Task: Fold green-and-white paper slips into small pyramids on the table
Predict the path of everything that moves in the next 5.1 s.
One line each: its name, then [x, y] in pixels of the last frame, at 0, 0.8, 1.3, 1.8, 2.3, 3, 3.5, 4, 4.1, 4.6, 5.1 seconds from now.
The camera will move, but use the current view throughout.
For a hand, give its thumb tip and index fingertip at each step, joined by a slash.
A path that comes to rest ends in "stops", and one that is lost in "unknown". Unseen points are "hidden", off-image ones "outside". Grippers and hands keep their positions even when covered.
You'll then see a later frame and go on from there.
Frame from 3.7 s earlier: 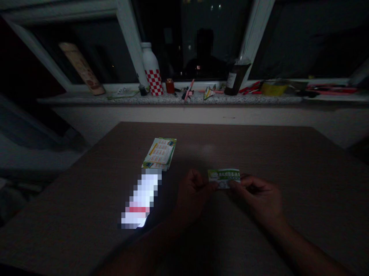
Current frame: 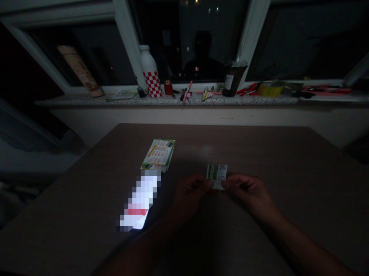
folded green-and-white paper slip: [217, 176] [220, 179] [221, 182] [222, 183] [224, 185] [225, 186] [224, 185] [227, 190] [228, 190] [221, 190] [221, 194]
left hand: [212, 182]/[213, 186] [216, 184]/[215, 187] [217, 186]/[217, 191] [218, 187]/[218, 192] [220, 190]/[219, 193] [219, 193]/[219, 197] [218, 192]/[217, 195] [223, 204]/[227, 209] [223, 203]/[225, 208] [216, 194]/[217, 187] [216, 199]/[218, 198]
right hand: [223, 184]/[222, 186] [226, 182]/[225, 183] [229, 180]/[227, 181] [231, 179]/[231, 181] [234, 177]/[233, 182] [235, 176]/[234, 181] [233, 178]/[231, 183] [232, 180]/[231, 183] [233, 180]/[232, 184] [226, 194]/[225, 196] [223, 199]/[221, 200]

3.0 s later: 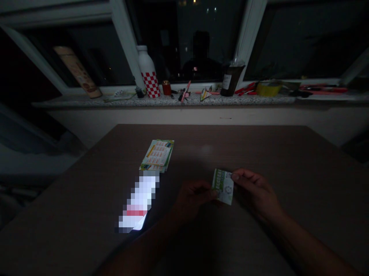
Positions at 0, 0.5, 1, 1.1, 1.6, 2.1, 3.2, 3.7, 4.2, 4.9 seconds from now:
folded green-and-white paper slip: [223, 186] [222, 185] [226, 190] [227, 190] [220, 190] [219, 194] [221, 187] [220, 195] [223, 192] [218, 183]
left hand: [218, 193]/[218, 196] [217, 192]/[216, 195] [222, 204]/[226, 209] [221, 202]/[224, 208] [214, 194]/[215, 187] [215, 199]/[217, 198] [205, 190]/[209, 194] [205, 186]/[206, 189] [213, 192]/[216, 187] [208, 187]/[210, 187]
right hand: [233, 175]/[232, 181] [231, 178]/[229, 182] [230, 180]/[229, 183] [232, 180]/[230, 184] [225, 193]/[224, 195] [222, 199]/[220, 200] [235, 184]/[234, 187] [223, 184]/[219, 176] [224, 188]/[219, 186] [229, 189]/[226, 181]

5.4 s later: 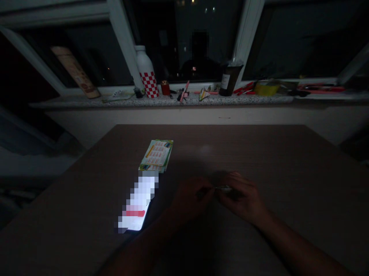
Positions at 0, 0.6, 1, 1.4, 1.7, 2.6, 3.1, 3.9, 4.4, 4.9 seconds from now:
folded green-and-white paper slip: [222, 189] [217, 183] [215, 183] [217, 192] [219, 195] [217, 189] [214, 184] [215, 190] stops
left hand: [213, 191]/[214, 192] [208, 186]/[209, 189] [206, 183]/[207, 183] [213, 195]/[215, 195] [214, 196]/[216, 198] [209, 184]/[209, 187] [216, 197]/[211, 185] [213, 208]/[223, 194] [213, 203]/[216, 201] [214, 202]/[217, 200]
right hand: [219, 191]/[219, 191] [229, 182]/[230, 185] [225, 186]/[223, 180] [220, 194]/[220, 193] [222, 190]/[224, 195] [221, 184]/[221, 188] [217, 185]/[218, 180] [217, 188]/[218, 194] [220, 187]/[225, 194] [223, 193]/[218, 189]

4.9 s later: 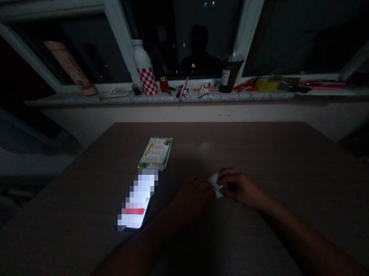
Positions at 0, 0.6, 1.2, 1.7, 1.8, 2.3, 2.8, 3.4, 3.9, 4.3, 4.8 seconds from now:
left hand: [213, 200]/[217, 198] [210, 186]/[208, 188] [211, 186]/[207, 186] [210, 184]/[206, 185] [210, 185]/[206, 185] [210, 184]/[207, 184] [218, 191]/[206, 185] [198, 185]/[197, 185] [212, 193]/[216, 186] [213, 194]/[214, 186] [213, 187]/[211, 189]
right hand: [222, 190]/[217, 187] [223, 191]/[217, 187] [220, 191]/[218, 188] [220, 192]/[217, 188] [220, 192]/[217, 188] [222, 193]/[212, 183] [222, 193]/[212, 185] [223, 193]/[212, 184] [223, 197]/[210, 184] [221, 192]/[212, 188] [225, 187]/[221, 186]

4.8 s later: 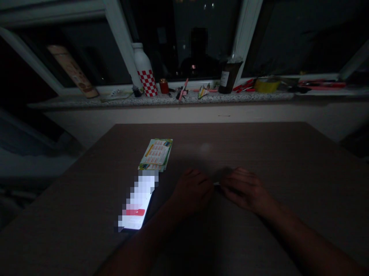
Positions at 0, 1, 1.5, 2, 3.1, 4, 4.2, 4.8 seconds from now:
folded green-and-white paper slip: [216, 185] [221, 190] [223, 186] [213, 190] stops
left hand: [212, 188]/[211, 190] [210, 189]/[211, 190] [202, 184]/[201, 176] [208, 185]/[207, 178] [209, 200]/[213, 188] [209, 198]/[213, 186] [210, 198]/[213, 187] [207, 191]/[210, 189]

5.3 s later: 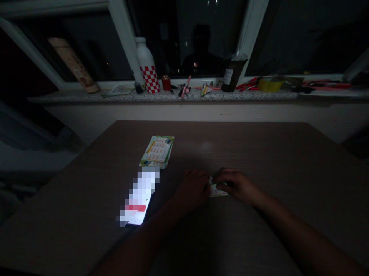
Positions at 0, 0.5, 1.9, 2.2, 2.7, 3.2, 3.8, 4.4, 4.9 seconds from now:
folded green-and-white paper slip: [215, 189] [215, 188] [211, 188] [209, 188] [210, 187] [211, 188] [210, 187] [215, 179] [217, 179]
left hand: [208, 187]/[209, 187] [208, 187]/[210, 185] [203, 188]/[199, 185] [196, 187]/[194, 187] [205, 188]/[200, 184] [203, 189]/[199, 185] [204, 188]/[200, 182] [206, 177]/[205, 175] [208, 178]/[206, 177]
right hand: [217, 186]/[214, 186] [216, 187]/[213, 185] [216, 186]/[213, 184] [215, 187]/[213, 184] [210, 187]/[212, 184] [222, 189]/[217, 186] [214, 190]/[208, 175] [220, 179]/[221, 167] [224, 180]/[220, 169]

